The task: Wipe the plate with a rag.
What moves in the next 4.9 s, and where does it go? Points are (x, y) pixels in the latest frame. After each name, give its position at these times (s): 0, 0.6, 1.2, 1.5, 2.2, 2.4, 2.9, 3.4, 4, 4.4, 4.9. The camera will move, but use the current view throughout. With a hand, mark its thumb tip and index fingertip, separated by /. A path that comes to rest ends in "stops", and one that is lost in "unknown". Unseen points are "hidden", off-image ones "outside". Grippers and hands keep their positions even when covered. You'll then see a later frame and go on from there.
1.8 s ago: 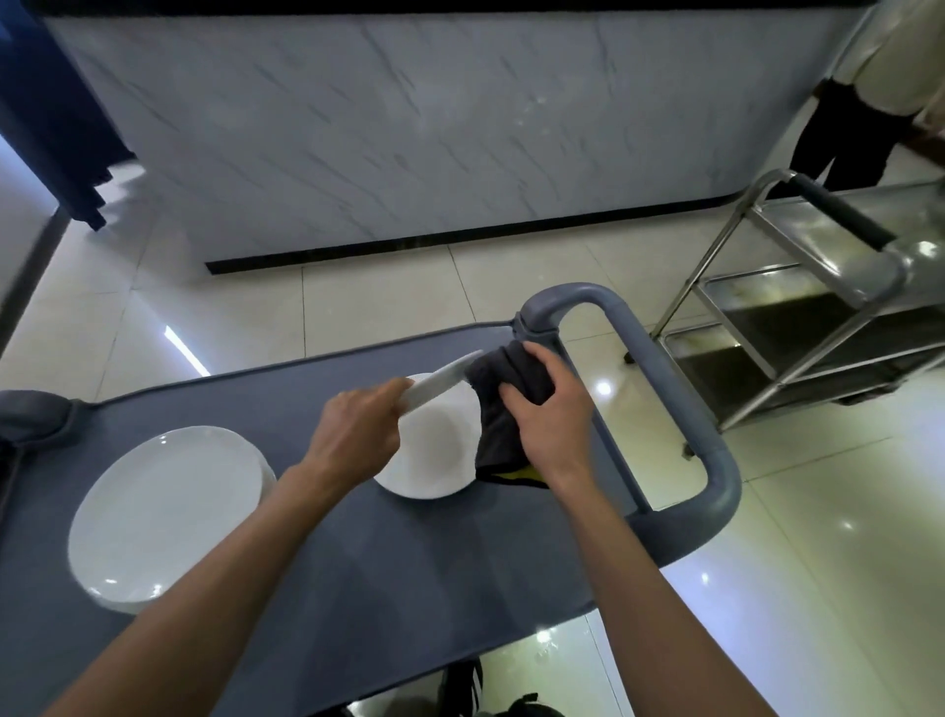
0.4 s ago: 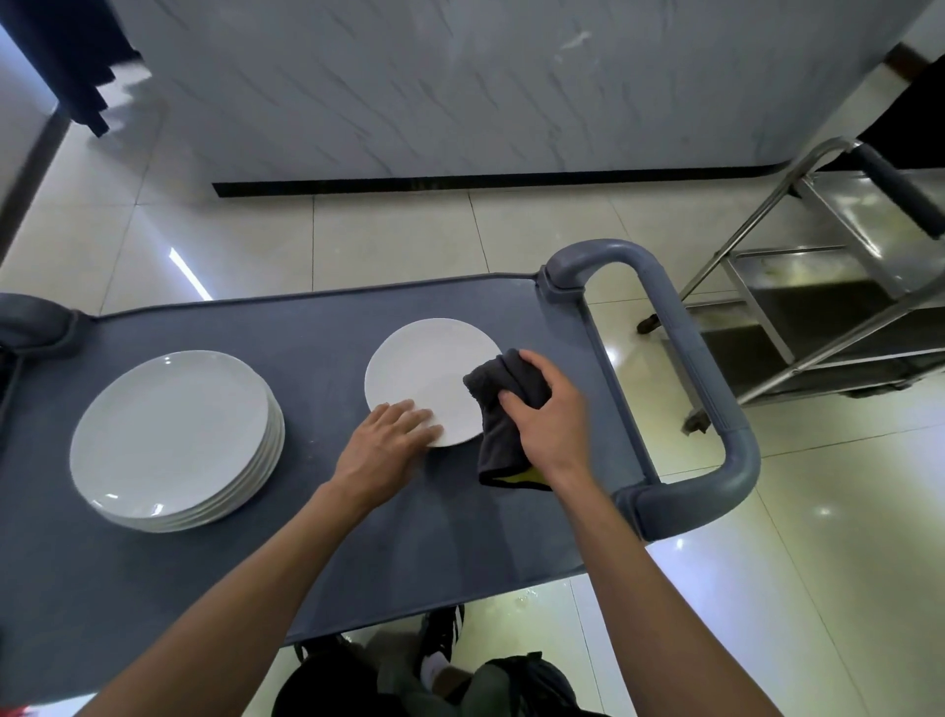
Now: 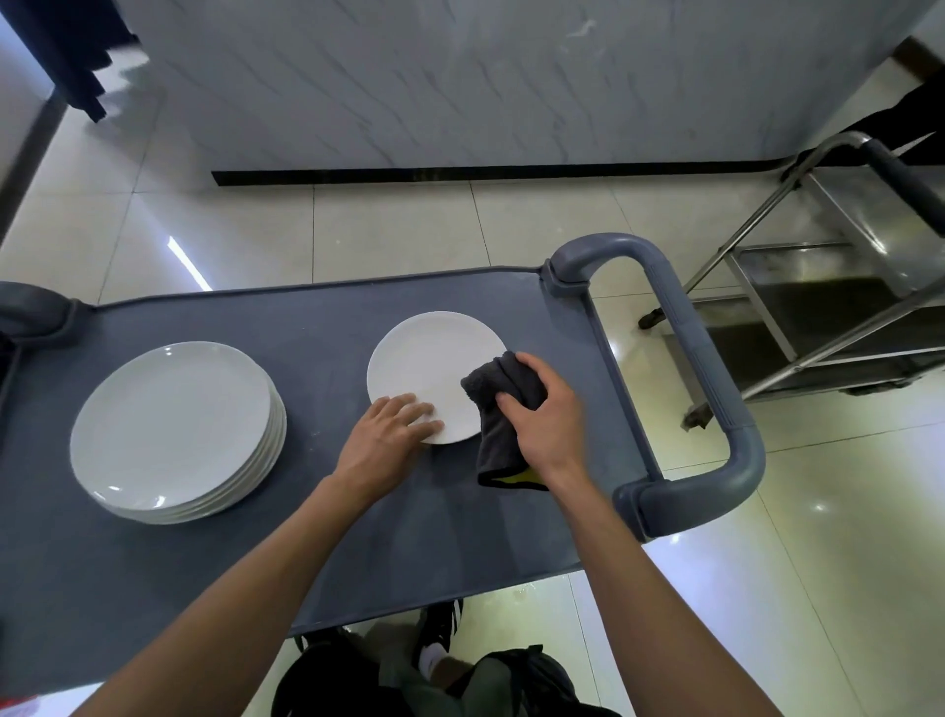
dark gray and yellow rag: (502, 415) (473, 400) (291, 386) (205, 420) (194, 419) (194, 423) (178, 429) (164, 441) (232, 389) (393, 320) (449, 290)
white round plate: (171, 424) (171, 424) (171, 424) (171, 424) (172, 423) (169, 421) (157, 427) (153, 423) (232, 334) (355, 318) (471, 334)
left hand: (412, 451)/(434, 430) (402, 438)/(407, 410) (194, 415)/(186, 384) (120, 438)/(80, 413) (127, 445)/(88, 427) (126, 442)/(86, 423) (70, 437)/(75, 427) (81, 427)/(96, 409) (163, 372)/(174, 349) (288, 345)/(293, 320) (403, 337)/(426, 314)
right hand: (501, 396)/(514, 356) (474, 381)/(483, 339) (288, 371)/(280, 321) (207, 413)/(181, 364) (207, 441)/(191, 381) (202, 457)/(191, 393) (194, 446)/(191, 392) (178, 450)/(189, 397) (249, 398)/(258, 342) (400, 331)/(411, 278) (446, 297)/(453, 243)

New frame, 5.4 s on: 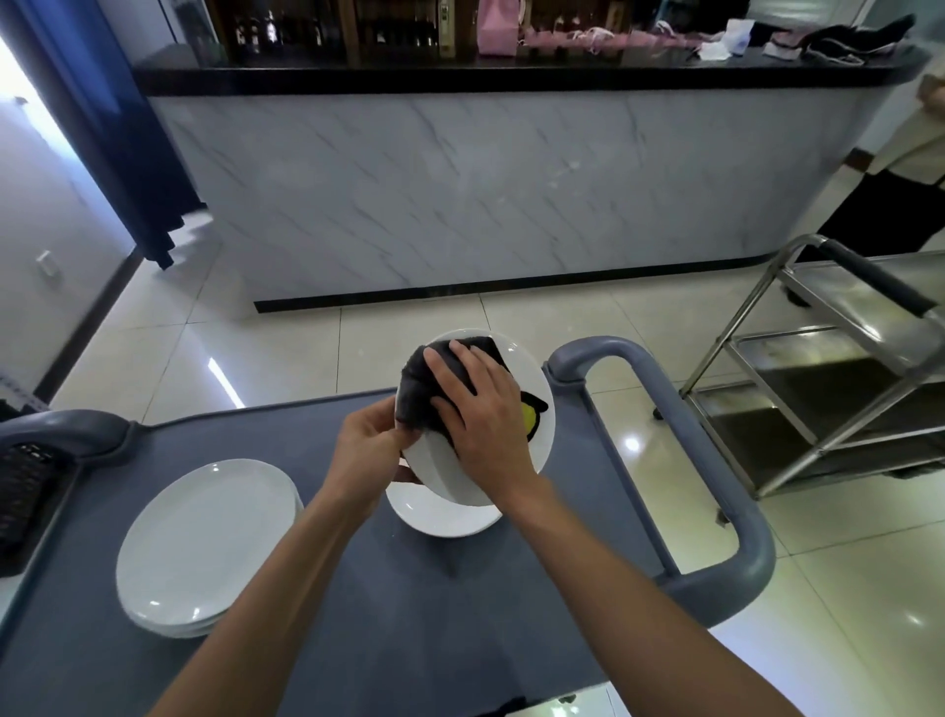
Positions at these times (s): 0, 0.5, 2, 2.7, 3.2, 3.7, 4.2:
dark gray and yellow rag: (447, 387) (436, 357) (419, 401) (409, 345) (446, 365) (403, 430) (453, 371)
white round plate: (477, 418) (469, 404) (419, 385) (430, 403) (394, 363) (385, 371) (398, 384)
left hand: (416, 428)/(436, 405) (414, 428)/(425, 400) (366, 413)/(378, 401) (376, 432)/(379, 408) (353, 407)/(354, 380) (337, 414)/(340, 394) (348, 420)/(351, 395)
right hand: (442, 388)/(437, 348) (438, 356)/(437, 315) (431, 402)/(427, 357) (417, 343)/(412, 297) (456, 368)/(457, 322) (417, 438)/(408, 394) (463, 370)/(459, 327)

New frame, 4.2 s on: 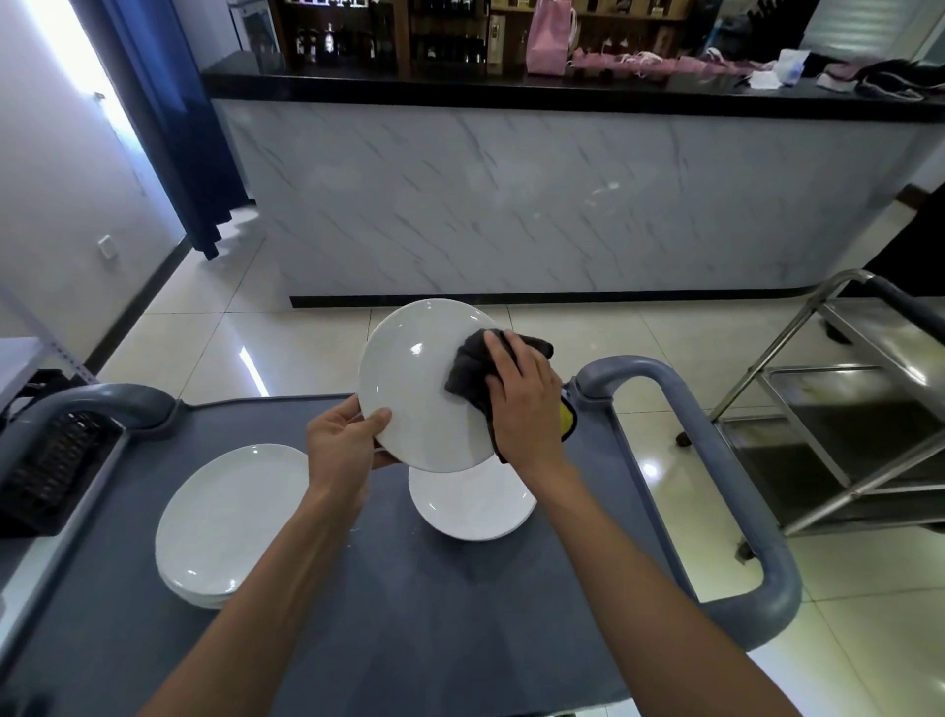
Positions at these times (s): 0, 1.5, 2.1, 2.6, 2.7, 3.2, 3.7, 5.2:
dark gray and yellow rag: (487, 377) (450, 415) (469, 390) (463, 387) (465, 391) (481, 401) (481, 407) (453, 420)
white round plate: (439, 384) (421, 350) (419, 390) (428, 425) (425, 424) (437, 428) (437, 423) (438, 407)
left hand: (385, 415)/(390, 391) (379, 401)/(374, 377) (359, 403)/(363, 379) (369, 414)/(376, 387) (367, 419)/(374, 390) (379, 427)/(386, 410) (353, 440)/(390, 478) (397, 418)/(401, 398)
right hand: (497, 377)/(497, 335) (465, 395)/(502, 365) (480, 383)/(492, 339) (473, 383)/(481, 324) (476, 385)/(486, 329) (501, 399)/(494, 354) (508, 394)/(496, 360) (469, 416)/(471, 371)

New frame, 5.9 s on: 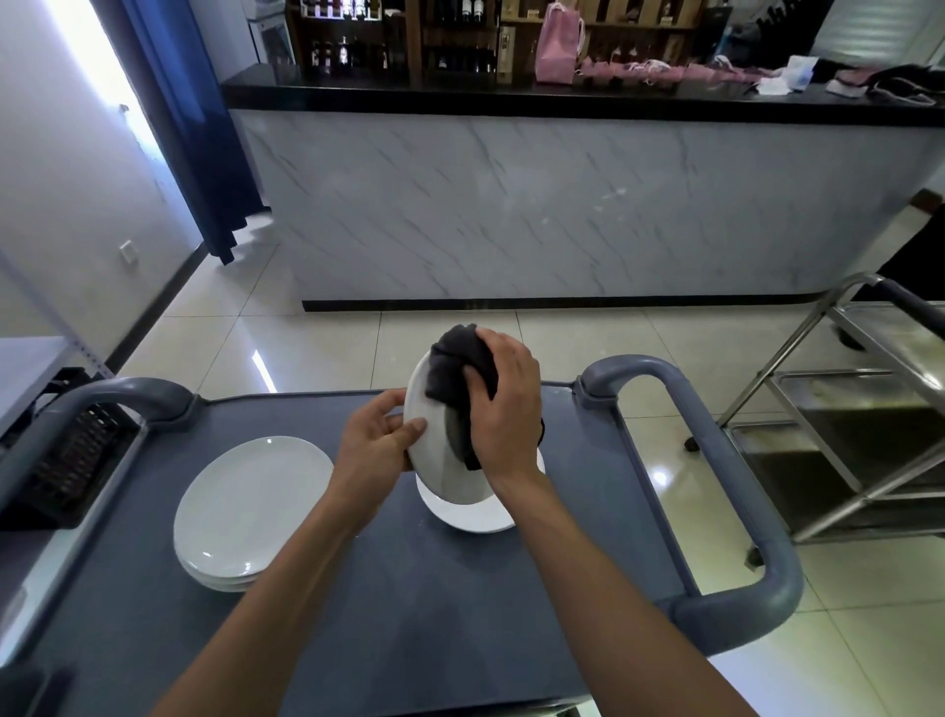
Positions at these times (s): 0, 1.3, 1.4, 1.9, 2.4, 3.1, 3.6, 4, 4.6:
dark gray and yellow rag: (459, 381) (492, 362) (499, 366) (453, 381) (450, 404) (488, 355) (469, 394) (519, 416) (565, 437)
white round plate: (455, 421) (447, 407) (443, 399) (427, 364) (427, 373) (442, 398) (440, 420) (456, 397) (485, 404)
left hand: (421, 420)/(430, 403) (384, 407)/(394, 380) (377, 400)/(388, 378) (381, 381)/(387, 359) (372, 390)/(379, 367) (384, 402)/(393, 377) (396, 412)/(403, 389) (429, 395)/(445, 394) (432, 440)/(459, 418)
right hand: (475, 369)/(482, 333) (501, 342)/(503, 311) (510, 345)/(507, 319) (471, 375)/(487, 334) (469, 396)/(482, 353) (497, 338)/(509, 306) (474, 392)/(490, 341) (527, 412)/(542, 362) (572, 433)/(595, 385)

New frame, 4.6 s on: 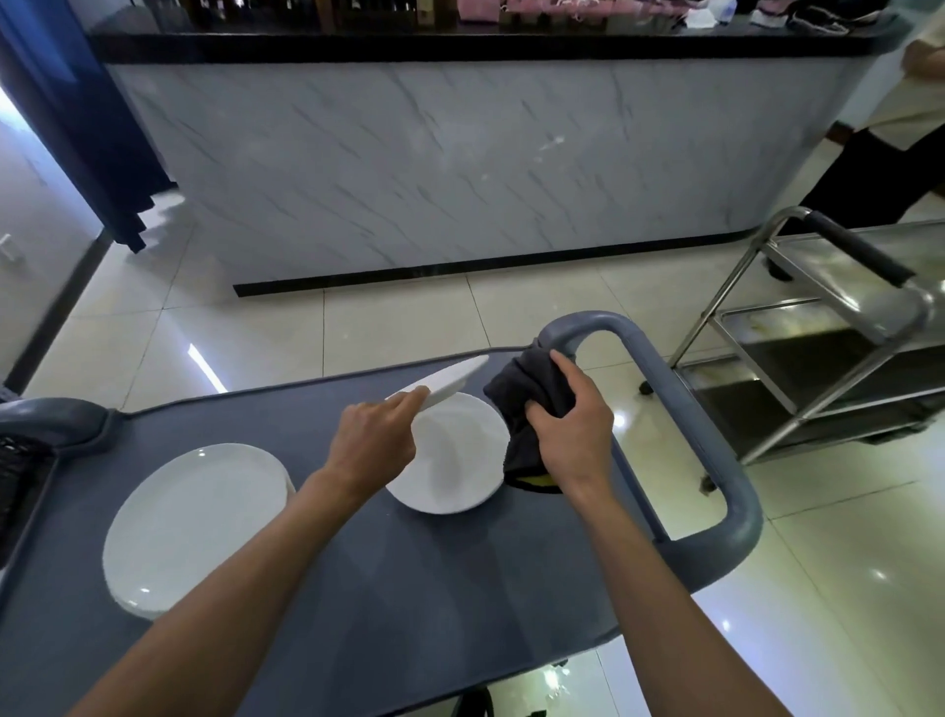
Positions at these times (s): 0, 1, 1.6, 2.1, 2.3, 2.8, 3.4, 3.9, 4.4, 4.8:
dark gray and yellow rag: (527, 408) (534, 445) (517, 457) (485, 455) (480, 455) (431, 449) (248, 493) (220, 509) (221, 516) (220, 518)
white round plate: (440, 383) (438, 438) (437, 444) (429, 453) stops
left hand: (387, 428)/(414, 401) (421, 510)/(442, 490) (429, 524)/(449, 504) (430, 516)/(451, 498) (432, 525)/(451, 501) (380, 500)/(386, 476) (155, 528)/(126, 506) (148, 533)/(120, 523) (147, 532)/(114, 527) (120, 539)/(123, 537)
right hand: (535, 403)/(553, 350) (539, 439)/(556, 390) (525, 452)/(535, 406) (501, 459)/(490, 414) (498, 459)/(485, 416) (449, 449)/(433, 405) (270, 492)/(242, 442) (242, 508)/(211, 457) (242, 514)/(214, 466) (242, 518)/(213, 471)

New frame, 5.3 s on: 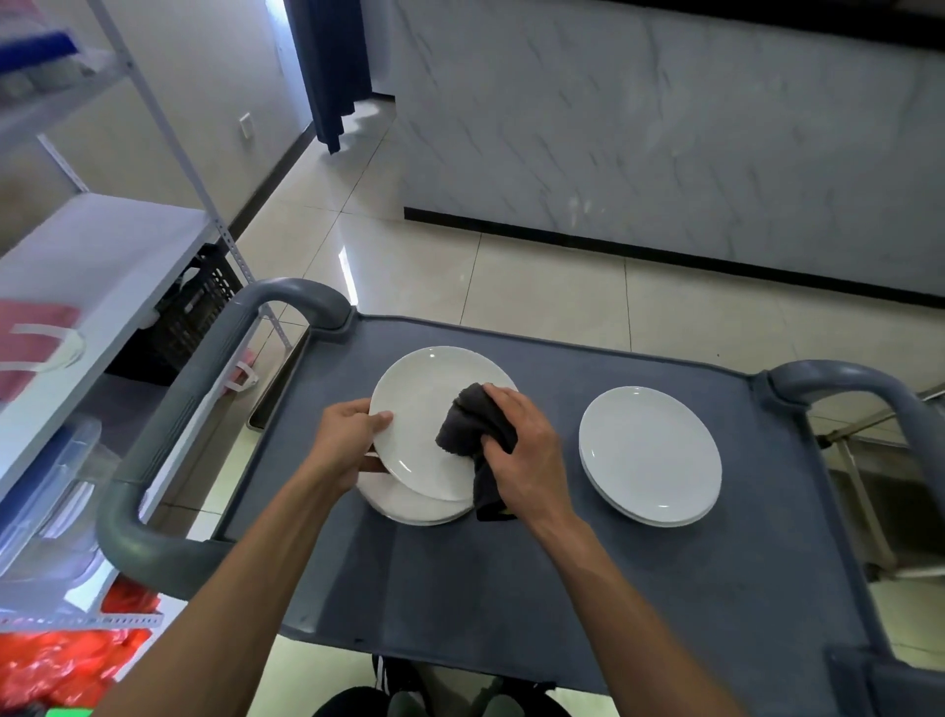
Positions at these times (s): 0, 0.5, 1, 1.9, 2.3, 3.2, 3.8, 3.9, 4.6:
dark gray and yellow rag: (477, 435) (567, 393) (635, 378) (677, 332) (674, 307) (683, 380) (712, 374) (728, 364) (719, 310)
white round plate: (444, 423) (567, 390) (648, 373) (708, 385) (700, 380) (705, 309) (726, 320) (725, 322) (734, 378)
left hand: (389, 417)/(399, 411) (511, 385)/(523, 372) (585, 371)/(604, 357) (641, 374)/(662, 355) (632, 376)/(646, 352) (634, 335)/(644, 309) (644, 339)/(662, 319) (644, 341)/(660, 320) (662, 382)/(681, 360)
right hand: (492, 444)/(484, 387) (578, 397)/(586, 351) (644, 407)/(658, 349) (697, 340)/(690, 294) (689, 314)/(688, 269) (695, 397)/(695, 350) (718, 404)/(738, 346) (734, 393)/(752, 335) (745, 313)/(732, 263)

